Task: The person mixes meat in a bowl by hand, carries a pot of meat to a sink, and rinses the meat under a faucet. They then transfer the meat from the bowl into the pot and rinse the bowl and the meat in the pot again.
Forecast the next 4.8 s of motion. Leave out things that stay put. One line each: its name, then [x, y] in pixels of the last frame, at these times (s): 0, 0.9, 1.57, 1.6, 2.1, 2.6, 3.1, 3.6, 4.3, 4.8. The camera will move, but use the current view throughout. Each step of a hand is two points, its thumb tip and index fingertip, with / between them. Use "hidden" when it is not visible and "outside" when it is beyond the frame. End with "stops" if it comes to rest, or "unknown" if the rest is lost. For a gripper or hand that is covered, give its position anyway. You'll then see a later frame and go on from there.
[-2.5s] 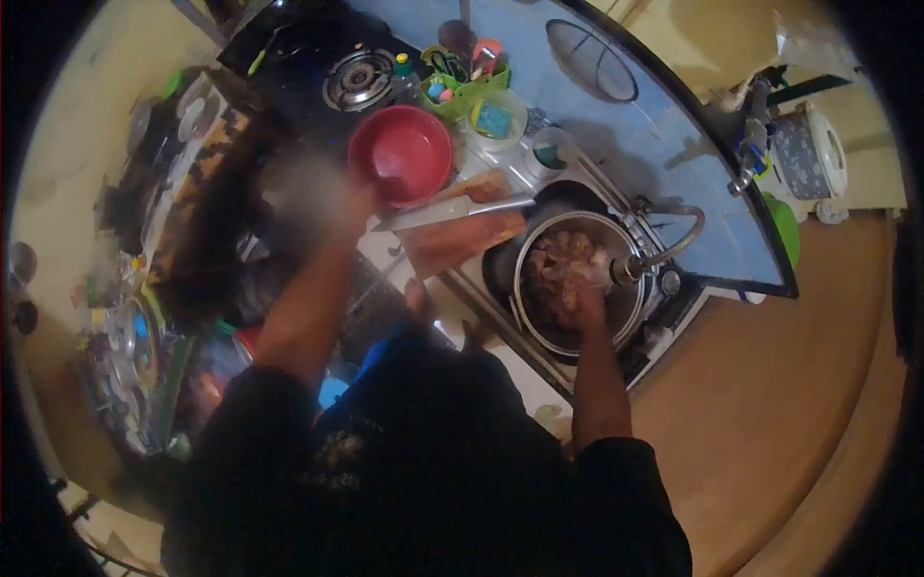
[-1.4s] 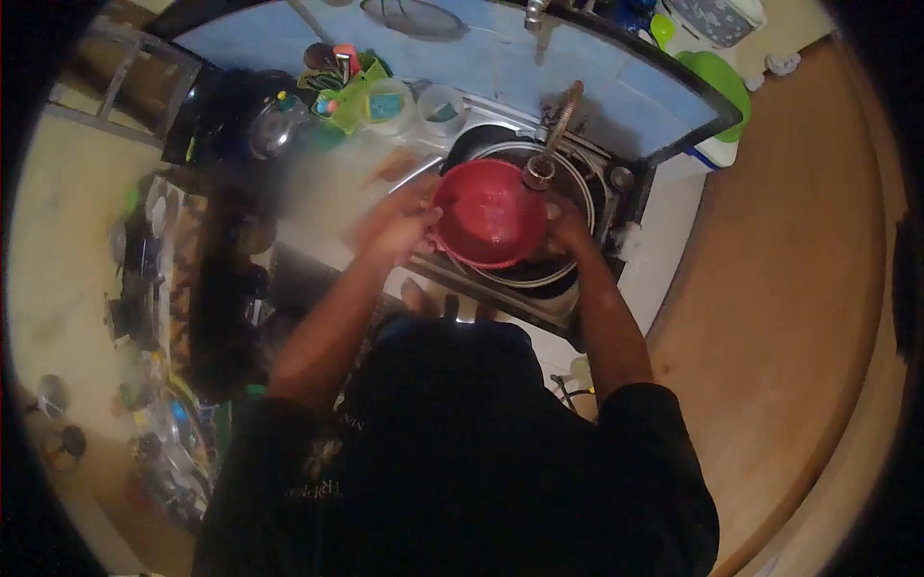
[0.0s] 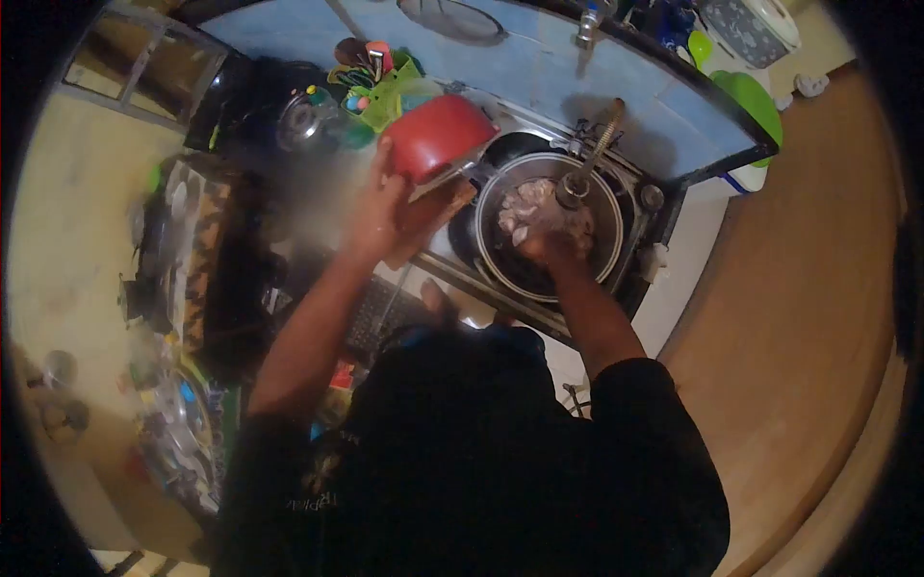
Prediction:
red plastic bowl: [436, 138] [410, 217] [420, 214] [420, 211] [414, 199] stops
left hand: [400, 188]/[399, 172] [368, 239]/[373, 243] [377, 230]/[386, 226] [376, 226]/[384, 223] [371, 219]/[369, 223] [548, 197]/[540, 187] [556, 205]/[562, 202] [539, 194]/[547, 189] [542, 201]/[550, 201] [554, 210]/[545, 203]
right hand: [522, 244]/[529, 229] [529, 233]/[539, 214] [543, 209]/[535, 221] [545, 209]/[536, 220] [557, 202]/[543, 201] [557, 206]/[544, 202] [576, 216]/[566, 210] [555, 215]/[558, 207] [541, 218]/[554, 206] [564, 203]/[551, 204]

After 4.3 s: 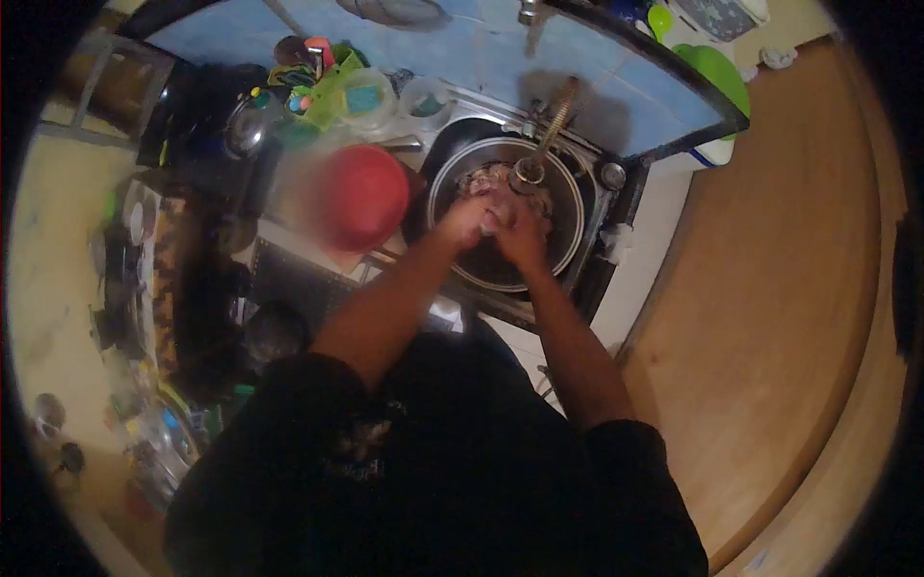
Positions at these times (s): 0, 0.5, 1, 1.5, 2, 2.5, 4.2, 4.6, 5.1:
red plastic bowl: [360, 198] [360, 198] [360, 198] [360, 198] [360, 198] [360, 198] [467, 134] [407, 504] outside
left hand: [496, 188]/[505, 188] [509, 197]/[500, 189] [488, 199]/[486, 201] [512, 214]/[508, 215] [502, 228]/[490, 195] [471, 236]/[470, 223] [331, 496]/[325, 491] [383, 569]/[384, 564] outside
right hand: [496, 206]/[510, 193] [520, 188]/[507, 190] [495, 174]/[505, 180] [518, 192]/[528, 168] [497, 137]/[500, 122] [531, 125]/[533, 120] [387, 252]/[381, 246] [242, 514]/[232, 509] outside

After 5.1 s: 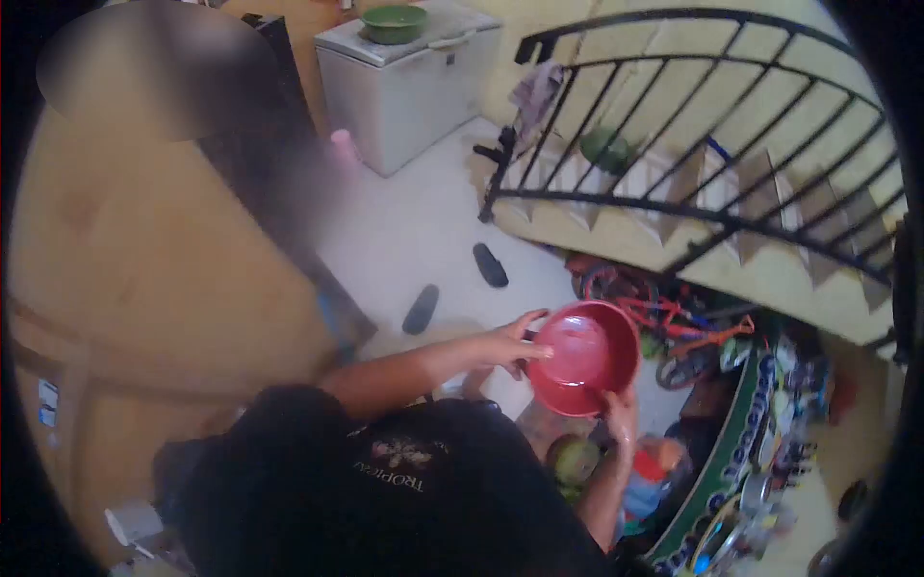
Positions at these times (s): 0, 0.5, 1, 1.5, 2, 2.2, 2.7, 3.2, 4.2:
red plastic bowl: [582, 358] [386, 153] [353, 79] [351, 72] [345, 62] [349, 50] [354, 48] [343, 54] [347, 54]
raw meat piece: hidden hidden hidden [387, 24] [388, 12] [390, 9] [363, 7] [360, 30] [362, 34]
left hand: [550, 349]/[546, 316] [377, 146]/[378, 152] [343, 61]/[339, 75] [350, 45]/[342, 59] [348, 32]/[335, 46] [350, 21]/[335, 35] [348, 27]/[345, 38] [352, 23]/[347, 35] [345, 30]/[344, 38]
right hand: [606, 396]/[616, 373] [473, 91]/[469, 102] [427, 20]/[435, 27] [381, 24]/[378, 24] [389, 11]/[384, 16] [392, 5]/[388, 8] [365, 3]/[360, 6] [373, 35]/[369, 34] [376, 25]/[373, 22]

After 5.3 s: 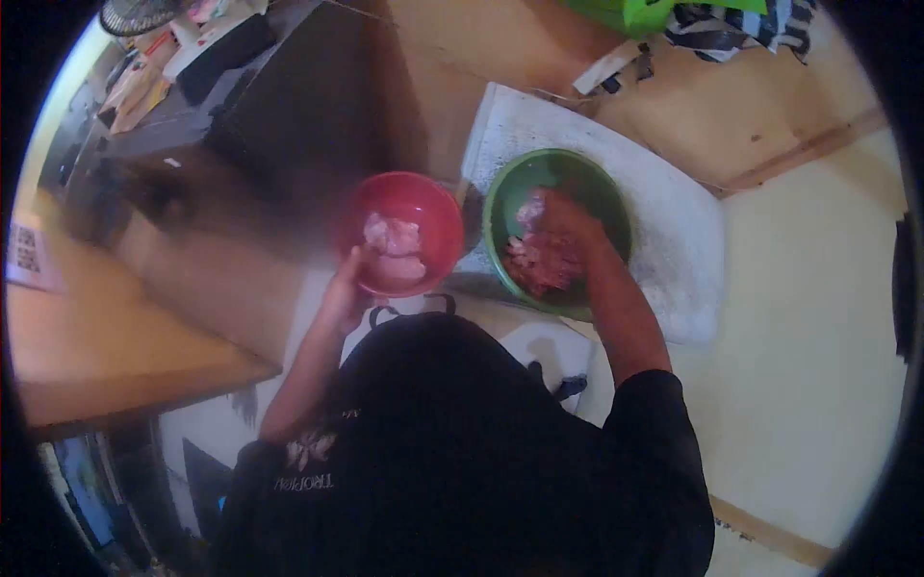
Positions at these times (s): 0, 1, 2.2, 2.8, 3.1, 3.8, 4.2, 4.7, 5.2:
red plastic bowl: [400, 234] [408, 230] [376, 223] [378, 217] [379, 220] [408, 223] stops
raw meat piece: [399, 268] [407, 265] [380, 259] [387, 253] [389, 256] [408, 257] stops
raw meat piece: [393, 235] [402, 230] [378, 229] [384, 223] [387, 226] [411, 230] stops
raw meat piece: [531, 211] [536, 220] hidden hidden hidden [381, 221] stops
raw meat piece: hidden hidden hidden [551, 262] [574, 252] [419, 202] stops
raw meat piece: hidden hidden hidden hidden hidden [575, 249] [583, 240] [443, 216] [435, 227]
left hand: [373, 250]/[377, 246] [369, 245]/[375, 231] [339, 243]/[364, 243] [339, 235]/[365, 236] [340, 237]/[364, 236] [373, 240]/[374, 228] [370, 247]/[365, 227] [367, 235]/[372, 224] [358, 240]/[365, 235]
right hand: [537, 219]/[534, 194] [536, 227]/[535, 205] [538, 269]/[528, 235] [546, 274]/[549, 260] [570, 251]/[565, 239] [567, 246]/[568, 238] [576, 248]/[581, 239] [445, 197]/[441, 181] [525, 216]/[525, 202]

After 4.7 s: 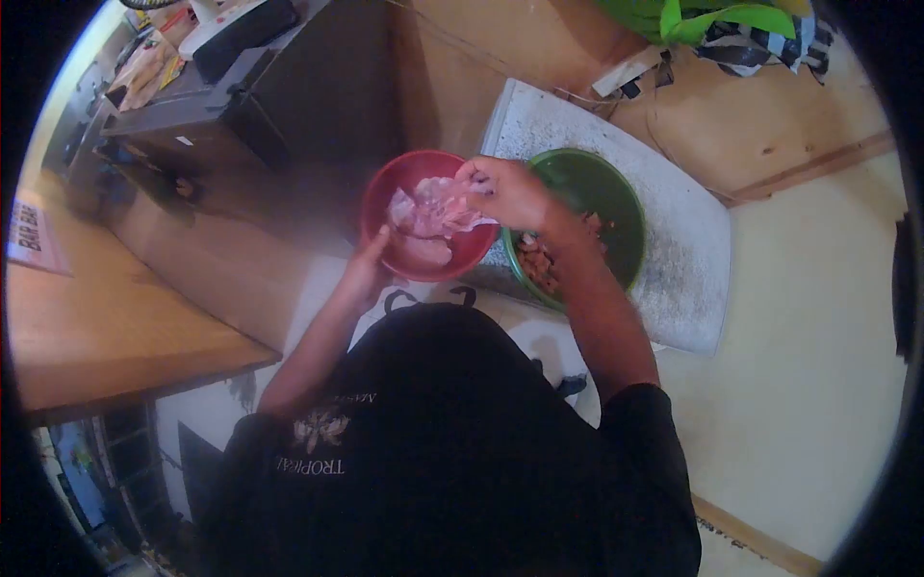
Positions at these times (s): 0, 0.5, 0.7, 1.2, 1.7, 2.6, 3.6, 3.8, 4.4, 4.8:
red plastic bowl: [429, 216] [427, 219] [421, 219] [403, 211] [402, 212] [424, 211] [426, 213] [420, 208] [418, 201] [412, 190]
raw meat piece: [427, 252] [426, 253] [420, 253] [404, 248] [402, 248] [424, 248] [428, 251] [423, 246] [421, 237] [419, 228]
raw meat piece: [436, 192] [435, 193] [429, 194] hidden hidden [435, 187] [434, 185] [426, 180] [424, 177] hidden
raw meat piece: [465, 211] [456, 221] [452, 221] [440, 218] [441, 221] [461, 217] [458, 213] [450, 207] [451, 202] [449, 195]
raw meat piece: hidden hidden hidden hidden [584, 229] [589, 231] [411, 220] [405, 214] [401, 206] hidden
left hand: [386, 225]/[390, 214] [378, 231]/[384, 226] [387, 238]/[397, 233] [357, 232]/[377, 231] [355, 232]/[375, 233] [397, 237]/[395, 217] [391, 237]/[392, 220] [387, 235]/[381, 214] [390, 234]/[391, 219] [379, 221]/[386, 207]
right hand: [468, 192]/[465, 175] [545, 215]/[545, 201] [582, 255]/[590, 239] [561, 263]/[564, 250] [564, 238]/[564, 227] [603, 216]/[599, 202] [517, 182]/[517, 154] [576, 200]/[586, 180] [553, 248]/[555, 220] [548, 266]/[552, 251]

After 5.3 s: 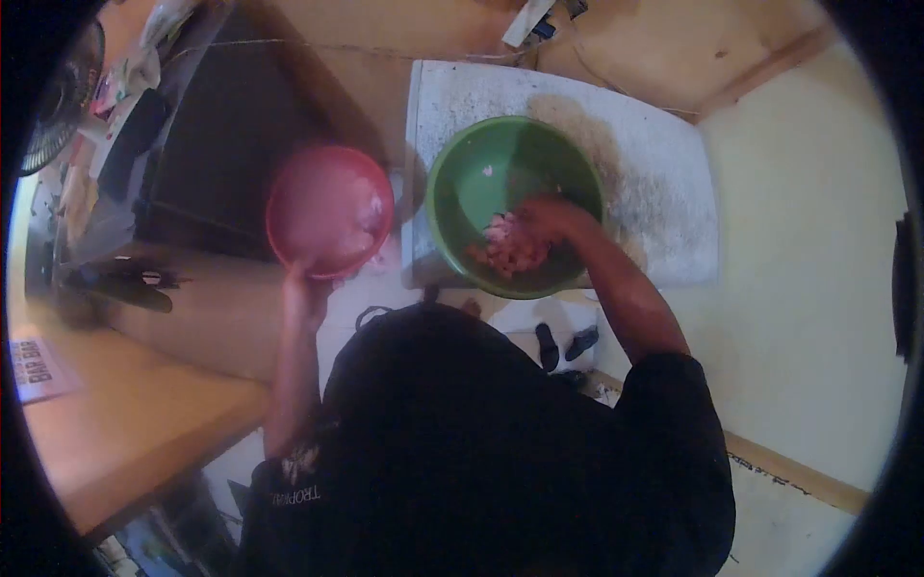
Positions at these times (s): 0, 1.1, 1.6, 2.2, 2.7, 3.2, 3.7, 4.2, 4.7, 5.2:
red plastic bowl: [329, 212] [346, 161] [430, 119] [458, 115] stops
green plastic bowl: [515, 206] [518, 209] [525, 211] [525, 217] stops
raw meat piece: [368, 208] [383, 150] [455, 122] [480, 120] stops
raw meat piece: hidden hidden [415, 126] [442, 124] stops
left hand: [313, 253]/[316, 237] [329, 188]/[349, 181] [405, 145]/[413, 128] [436, 131]/[439, 128] [428, 207]/[429, 209] [466, 246]/[456, 214] [465, 243]/[454, 212] [471, 245]/[461, 211] [476, 241]/[474, 220] [466, 242]/[461, 219]
right hand: [528, 235]/[526, 219] [506, 199]/[507, 178] [530, 251]/[536, 234] [503, 257]/[509, 244] [528, 217]/[519, 201] [523, 260]/[523, 257] [492, 261]/[500, 267] [474, 242]/[465, 245] [503, 206]/[496, 198] [479, 247]/[473, 214]

